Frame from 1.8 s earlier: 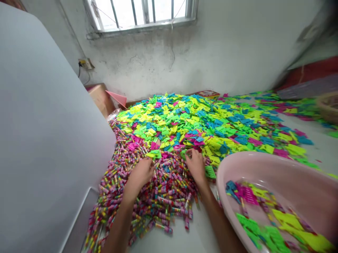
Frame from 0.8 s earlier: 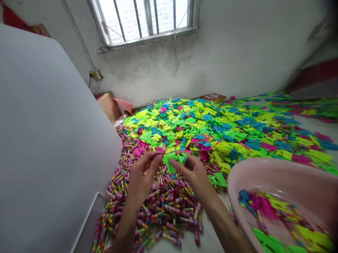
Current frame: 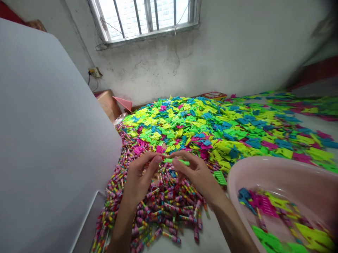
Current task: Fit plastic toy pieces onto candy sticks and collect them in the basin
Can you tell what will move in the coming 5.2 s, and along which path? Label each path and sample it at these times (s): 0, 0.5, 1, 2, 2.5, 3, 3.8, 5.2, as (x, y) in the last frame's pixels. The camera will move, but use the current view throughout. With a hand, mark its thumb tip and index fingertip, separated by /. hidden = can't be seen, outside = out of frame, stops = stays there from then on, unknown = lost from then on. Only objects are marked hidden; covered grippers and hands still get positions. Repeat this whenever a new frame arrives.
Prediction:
green plastic toy piece: (176, 162) (172, 165) (175, 167) (178, 165) (178, 168) (174, 167) (224, 152) (328, 222)
colorful candy stick: (160, 159) (159, 158) (160, 160) (165, 163) hidden hidden (220, 131) hidden
left hand: (161, 157)/(165, 158) (162, 156)/(163, 156) (162, 159)/(166, 158) (169, 167)/(169, 157) (182, 180)/(169, 163) (177, 176)/(167, 170) (154, 153)/(152, 142) (181, 170)/(179, 169)
right hand: (172, 158)/(169, 159) (169, 161)/(170, 163) (171, 160)/(167, 162) (170, 158)/(173, 166) (173, 159)/(173, 167) (171, 157)/(175, 168) (230, 144)/(214, 139) (188, 145)/(184, 146)

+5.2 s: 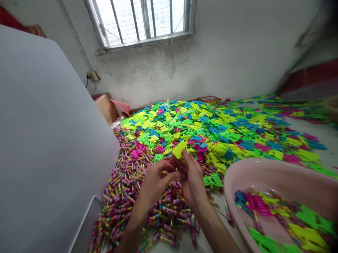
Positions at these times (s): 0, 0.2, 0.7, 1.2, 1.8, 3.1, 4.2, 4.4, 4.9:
yellow plastic toy piece: (180, 150) (184, 148) (172, 164) (172, 168) (176, 165) hidden hidden hidden hidden
green plastic toy piece: hidden hidden hidden hidden hidden (159, 163) (168, 164) (165, 160) (174, 167)
colorful candy stick: hidden hidden hidden hidden hidden hidden (145, 159) (139, 159) (156, 160)
left hand: (178, 172)/(176, 172) (185, 181)/(187, 178) (160, 159)/(161, 155) (160, 163)/(161, 161) (172, 170)/(165, 155) (166, 186)/(166, 178) (155, 155)/(152, 156) (150, 153)/(143, 158) (160, 160)/(162, 159)
right hand: (185, 148)/(181, 149) (185, 148)/(185, 149) (170, 159)/(171, 162) (168, 163)/(170, 165) (170, 158)/(172, 161) (168, 161)/(165, 158) (163, 162)/(164, 164) (162, 163)/(162, 161) (171, 159)/(172, 155)

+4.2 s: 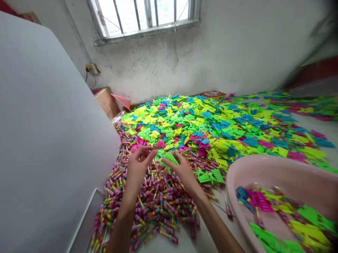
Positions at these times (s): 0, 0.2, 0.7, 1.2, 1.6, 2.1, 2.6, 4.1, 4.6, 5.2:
green plastic toy piece: (169, 160) (166, 156) (175, 162) (176, 163) (175, 165) (175, 165) (175, 165) hidden hidden hidden
magenta plastic toy piece: hidden hidden hidden hidden hidden hidden hidden hidden (179, 148) (172, 157)
colorful candy stick: (145, 154) (139, 153) (157, 155) (158, 155) (158, 159) (159, 159) hidden hidden hidden hidden
left hand: (156, 150)/(153, 151) (151, 148)/(144, 153) (161, 155)/(163, 154) (163, 156)/(163, 154) (163, 160)/(162, 159) (163, 162)/(164, 160) (178, 173)/(165, 161) (163, 161)/(166, 160) (162, 151)/(163, 156) (163, 154)/(165, 151)
right hand: (164, 158)/(165, 159) (163, 159)/(163, 157) (172, 154)/(173, 150) (171, 156)/(171, 153) (170, 157)/(172, 165) (169, 156)/(171, 161) (169, 155)/(169, 154) (176, 149)/(174, 149) (180, 148)/(184, 142) (172, 153)/(170, 155)

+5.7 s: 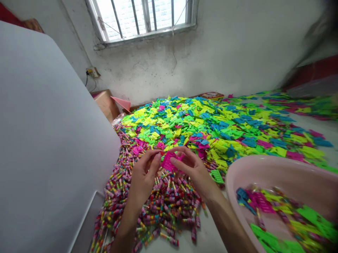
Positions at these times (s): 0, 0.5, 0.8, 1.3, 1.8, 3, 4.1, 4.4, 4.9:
magenta plastic toy piece: (171, 162) (175, 162) (175, 163) (175, 164) (178, 162) hidden hidden hidden hidden
green plastic toy piece: hidden hidden hidden hidden hidden (160, 157) (163, 156) (166, 163) (174, 165)
colorful candy stick: hidden hidden hidden hidden hidden hidden (151, 155) (152, 155) (157, 158)
left hand: (161, 155)/(164, 154) (160, 155)/(163, 154) (161, 158)/(164, 154) (160, 163)/(165, 157) (179, 170)/(168, 154) (164, 167)/(160, 165) (156, 155)/(156, 153) (156, 155)/(159, 151) (161, 159)/(163, 155)
right hand: (172, 157)/(170, 152) (171, 157)/(170, 157) (171, 157)/(172, 159) (168, 160)/(172, 165) (173, 153)/(174, 161) (185, 148)/(177, 149) (160, 153)/(162, 156) (164, 157)/(166, 157) (167, 159)/(170, 160)

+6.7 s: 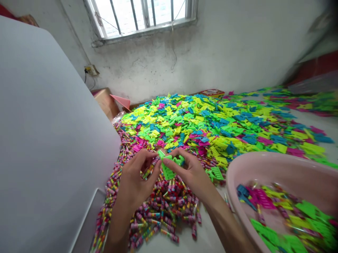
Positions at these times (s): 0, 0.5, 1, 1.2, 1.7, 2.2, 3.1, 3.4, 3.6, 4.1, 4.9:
green plastic toy piece: (172, 167) (173, 170) (175, 164) (175, 164) (218, 147) hidden hidden hidden hidden hidden hidden
magenta plastic toy piece: hidden hidden hidden hidden hidden hidden hidden hidden hidden (176, 144) (169, 159)
colorful candy stick: (154, 161) (158, 163) (180, 149) (189, 144) (212, 129) hidden hidden hidden hidden hidden hidden
left hand: (159, 162)/(158, 159) (161, 167)/(166, 161) (178, 171)/(167, 156) (177, 171)/(167, 164) (159, 154)/(153, 137) (169, 177)/(167, 170) (167, 178)/(166, 177) (167, 178)/(166, 177) (167, 178)/(167, 178) (163, 156)/(162, 158) (159, 152)/(159, 149)
right hand: (164, 158)/(169, 160) (163, 160)/(166, 162) (168, 155)/(172, 158) (169, 154)/(171, 158) (224, 135)/(215, 136) (237, 142)/(224, 139) (175, 157)/(178, 155) (174, 155)/(178, 154) (174, 153)/(177, 154) (182, 142)/(180, 145) (164, 154)/(166, 154)

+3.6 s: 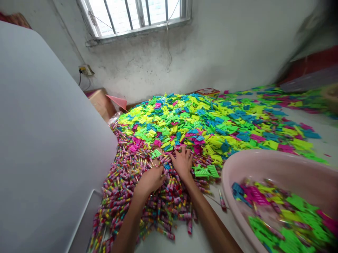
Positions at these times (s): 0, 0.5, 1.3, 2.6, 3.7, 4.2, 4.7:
magenta plastic toy piece: hidden (172, 143) (163, 158) (163, 163) (164, 164) (161, 164) (168, 157)
colorful candy stick: hidden (154, 155) (149, 152) (146, 156) (148, 157) (147, 157) (156, 160)
left hand: (164, 177)/(163, 177) (159, 155)/(157, 158) (153, 152)/(154, 149) (148, 153)/(151, 157) (150, 155)/(151, 163) (150, 156)/(149, 164) (163, 160)/(160, 150)
right hand: (171, 152)/(173, 153) (177, 141)/(175, 144) (157, 154)/(160, 153) (155, 159)/(158, 161) (155, 159)/(159, 162) (153, 158)/(157, 163) (161, 152)/(165, 156)

